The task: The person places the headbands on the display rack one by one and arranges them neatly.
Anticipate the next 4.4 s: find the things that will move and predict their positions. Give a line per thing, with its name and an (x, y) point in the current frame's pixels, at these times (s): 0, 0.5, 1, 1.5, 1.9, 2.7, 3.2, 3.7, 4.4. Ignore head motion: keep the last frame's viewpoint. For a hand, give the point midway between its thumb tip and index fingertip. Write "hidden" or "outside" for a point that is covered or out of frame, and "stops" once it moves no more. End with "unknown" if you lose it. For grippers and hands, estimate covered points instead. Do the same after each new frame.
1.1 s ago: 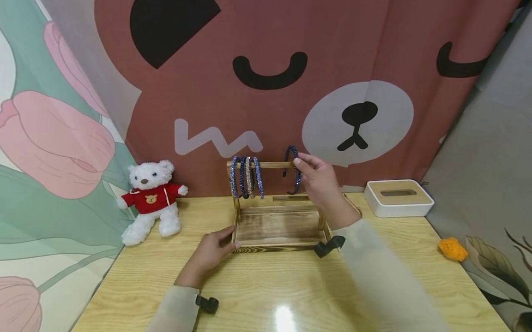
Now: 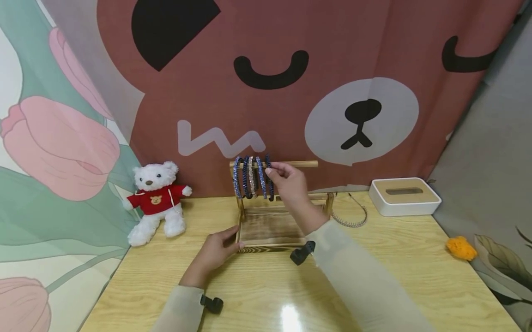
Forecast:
thin pale pink beaded headband: (349, 212) (349, 212) (349, 212) (349, 212) (349, 212) (351, 221) (353, 239) (357, 221) (361, 192)
right hand: (269, 166) (267, 168) (280, 181) (342, 216) (362, 225) (363, 236) (361, 259) (365, 235) (367, 188)

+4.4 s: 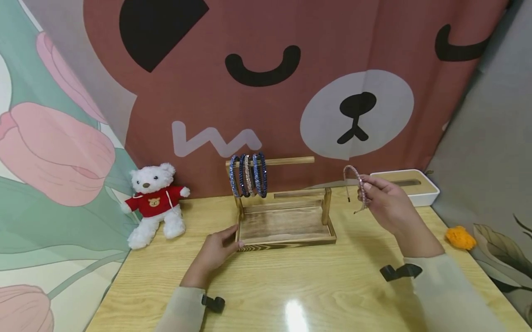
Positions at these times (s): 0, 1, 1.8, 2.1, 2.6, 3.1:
thin pale pink beaded headband: (357, 187) (310, 152) (269, 172) stops
right hand: (364, 182) (319, 145) (274, 164) (272, 167) (271, 168) (283, 174)

